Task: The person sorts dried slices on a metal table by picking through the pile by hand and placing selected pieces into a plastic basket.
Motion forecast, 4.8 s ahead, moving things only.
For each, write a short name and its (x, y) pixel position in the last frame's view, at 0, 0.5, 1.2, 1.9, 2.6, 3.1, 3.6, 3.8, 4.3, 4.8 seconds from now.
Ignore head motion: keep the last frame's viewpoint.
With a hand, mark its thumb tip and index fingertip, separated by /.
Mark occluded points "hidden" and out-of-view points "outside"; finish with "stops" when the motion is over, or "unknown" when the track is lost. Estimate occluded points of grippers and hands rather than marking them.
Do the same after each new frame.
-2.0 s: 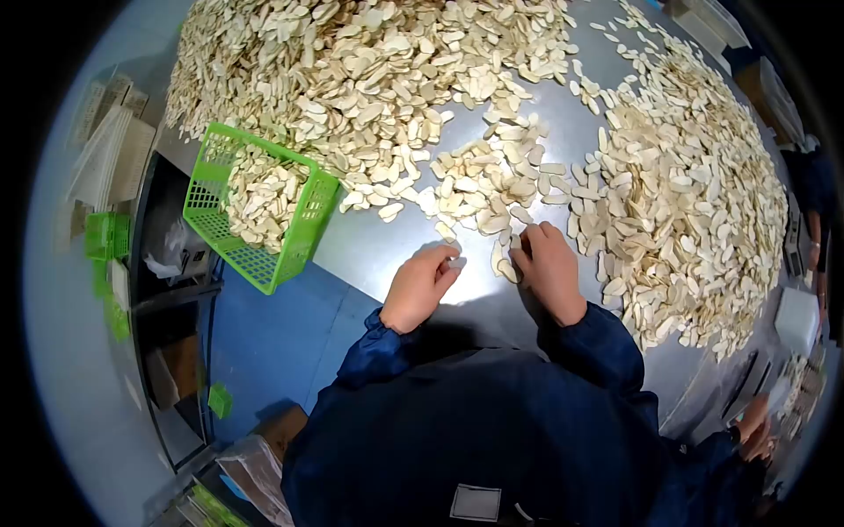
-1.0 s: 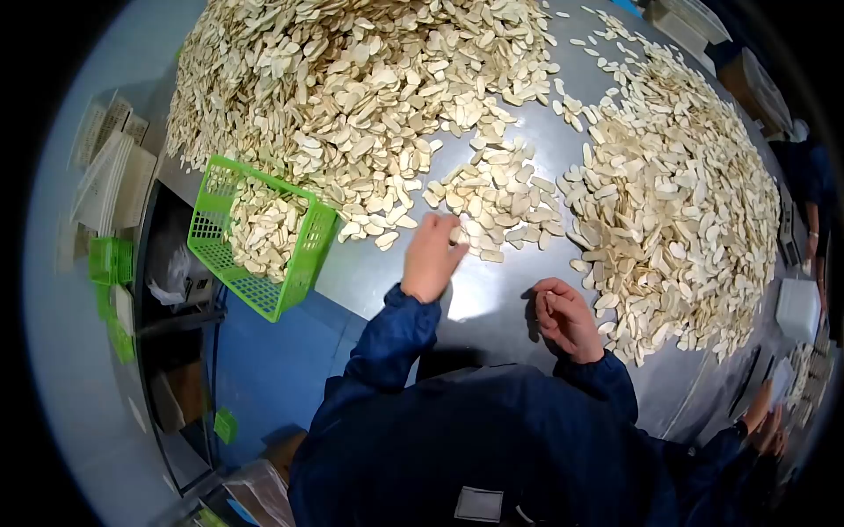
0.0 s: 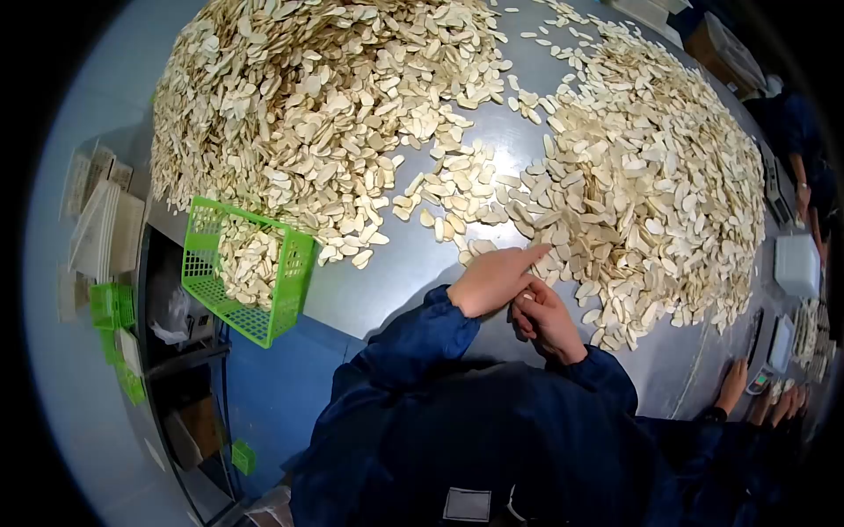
small handful of dried slices: (529, 298) (549, 295) (524, 330) (533, 310) (527, 350) (534, 340) (540, 322) (527, 335) (558, 308) (564, 314)
left hand: (529, 276)/(542, 247) (489, 220)/(481, 217) (476, 229)/(467, 219) (481, 229)/(480, 221) (486, 224)/(480, 195) (470, 171)/(462, 165) (515, 278)/(509, 264) (448, 262)/(438, 249) (453, 227)/(460, 203) (467, 218)/(461, 214)
right hand: (518, 299)/(508, 279) (540, 291)/(533, 273) (514, 308)/(499, 315) (537, 278)/(511, 291) (516, 318)/(506, 331) (522, 313)/(519, 326) (544, 285)/(518, 288) (518, 313)/(501, 307) (558, 291)/(550, 268) (562, 301)/(553, 279)

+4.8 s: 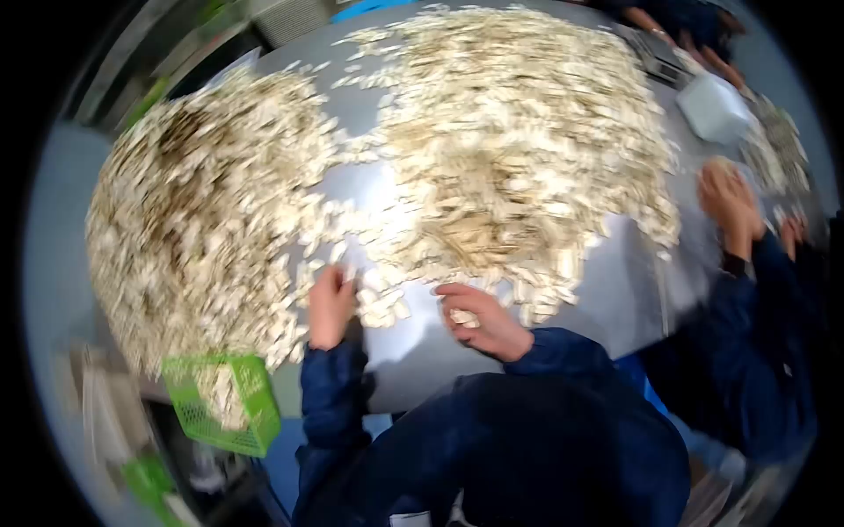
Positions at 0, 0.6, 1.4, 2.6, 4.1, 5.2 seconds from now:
small handful of dried slices: (463, 318) (442, 317) (472, 338) hidden hidden (454, 306)
left hand: (349, 280)/(344, 280) (394, 300)/(394, 305) (426, 279)/(392, 246) (564, 216)/(550, 176) (357, 282)/(353, 272) (431, 221)/(428, 200)
right hand: (452, 308)/(437, 292) (444, 287)/(418, 300) (457, 324)/(441, 319) (652, 196)/(655, 178) (493, 260)/(487, 243) (442, 287)/(435, 301)

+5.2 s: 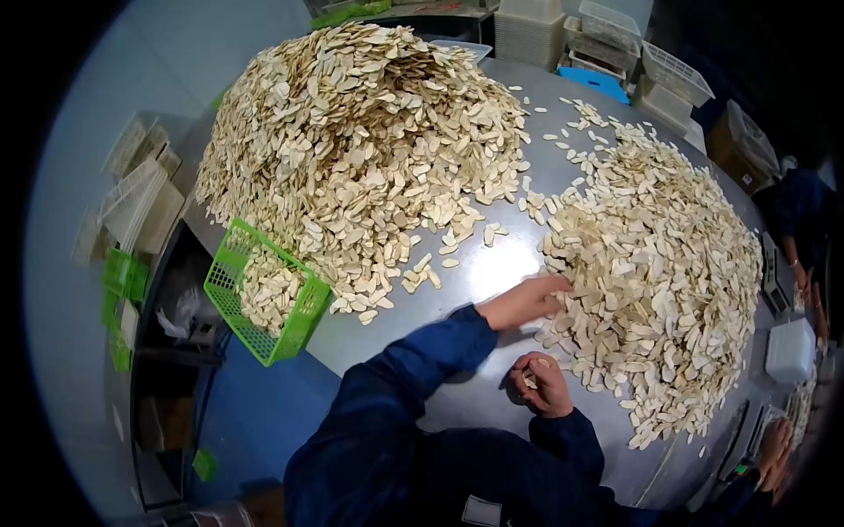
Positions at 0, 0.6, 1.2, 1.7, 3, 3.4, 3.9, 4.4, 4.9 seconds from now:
small handful of dried slices: (531, 381) (532, 372) (529, 349) (537, 350) (535, 352) (533, 354) (461, 399) (490, 365) (464, 395)
pale dried slice: hidden hidden hidden hidden (450, 306) (446, 322) hidden hidden hidden
left hand: (563, 309)/(569, 290) (495, 262)/(492, 258) (500, 256)/(501, 238) (449, 248)/(465, 236) (450, 315)/(447, 309) (446, 334)/(443, 321) (388, 334)/(376, 319) (436, 318)/(429, 287) (440, 252)/(435, 224)
right hand: (534, 361)/(520, 367) (535, 347)/(518, 346) (534, 326)/(519, 335) (541, 325)/(527, 333) (538, 328)/(526, 332) (536, 327)/(524, 331) (447, 380)/(433, 371) (487, 340)/(477, 324) (448, 380)/(436, 383)

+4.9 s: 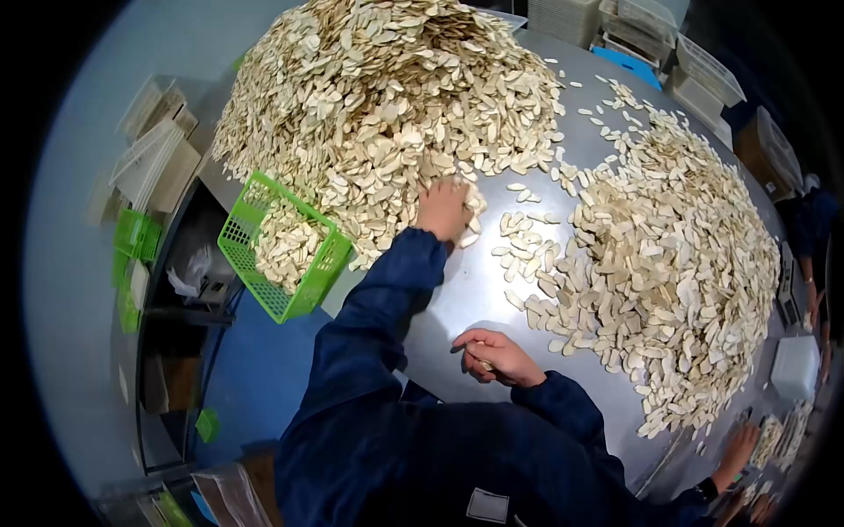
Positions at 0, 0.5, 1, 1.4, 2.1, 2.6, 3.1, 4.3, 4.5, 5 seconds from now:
small handful of dried slices: (485, 364) (478, 350) (486, 354) (508, 337) (497, 361) (487, 363) (509, 349) (494, 378) (514, 391) (514, 384)
pale dried slice: hidden hidden (452, 274) (480, 293) hidden hidden hidden hidden hidden hidden
left hand: (469, 214)/(466, 185) (476, 277)/(480, 245) (449, 263)/(456, 260) (470, 289)/(474, 285) (488, 281)/(477, 263) (479, 285)/(478, 283) (494, 250)/(498, 244) (457, 307)/(452, 282) (506, 339)/(523, 316) (492, 287)/(480, 249)
right hand: (470, 346)/(457, 348) (468, 349)/(455, 350) (474, 343)/(461, 342) (500, 315)/(493, 307) (480, 348)/(484, 353) (473, 343)/(463, 329) (503, 330)/(498, 318) (484, 365)/(471, 348) (504, 372)/(496, 351) (500, 370)/(491, 354)

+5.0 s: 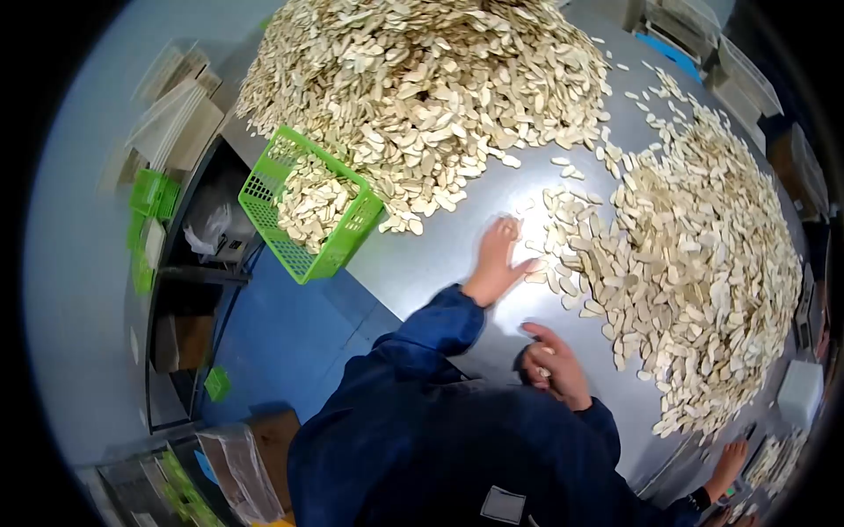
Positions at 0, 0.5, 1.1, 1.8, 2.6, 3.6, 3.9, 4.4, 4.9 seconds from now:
small handful of dried slices: (545, 366) (556, 328) (571, 320) (569, 322) (532, 352) (570, 346) (567, 350) (565, 353) (569, 347)
left hand: (530, 262)/(521, 221) (426, 229)/(402, 200) (434, 228)/(443, 203) (483, 250)/(488, 234) (439, 249)/(433, 223) (487, 290)/(487, 283) (499, 306)/(501, 297) (527, 308)/(524, 300) (516, 302)/(513, 295)
right hand: (533, 351)/(523, 332) (554, 302)/(558, 277) (569, 296)/(574, 270) (570, 297)/(565, 280) (523, 349)/(517, 317) (559, 334)/(552, 324) (559, 337)/(552, 328) (556, 338)/(548, 329) (563, 330)/(560, 334)

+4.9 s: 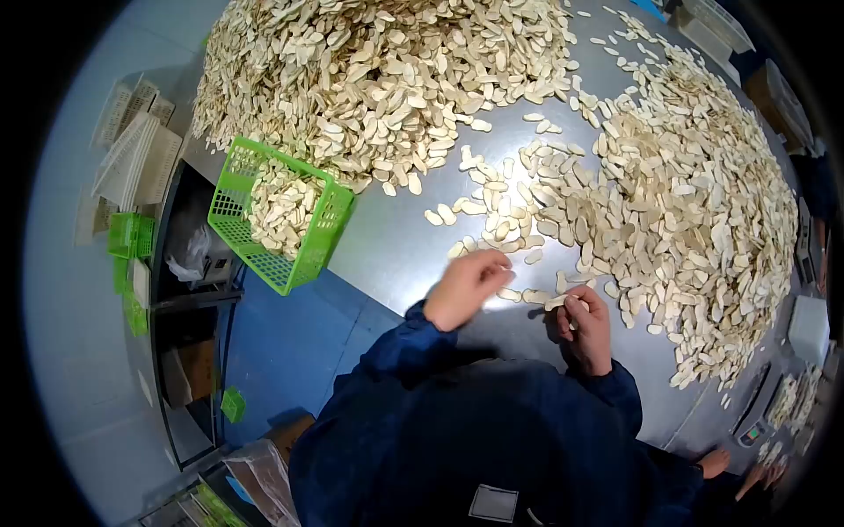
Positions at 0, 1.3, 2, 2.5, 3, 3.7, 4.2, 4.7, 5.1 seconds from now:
small handful of dried slices: (574, 314) (539, 325) (535, 289) (534, 291) (554, 290) (499, 325) (571, 273) (530, 290) (533, 292)
pale oblong dried slice: hidden hidden hidden (467, 227) (506, 279) hidden hidden hidden hidden
left hand: (510, 276)/(505, 268) (397, 180)/(403, 155) (422, 187)/(412, 177) (461, 233)/(464, 226) (503, 276)/(511, 266) (434, 223)/(418, 199) (502, 184)/(492, 152) (403, 196)/(409, 182) (457, 219)/(446, 210)
right hand: (565, 297)/(562, 302) (523, 310)/(518, 278) (526, 270)/(526, 244) (525, 272)/(517, 260) (550, 262)/(548, 269) (481, 320)/(472, 293) (567, 252)/(571, 229) (518, 276)/(508, 258) (519, 277)/(508, 262)

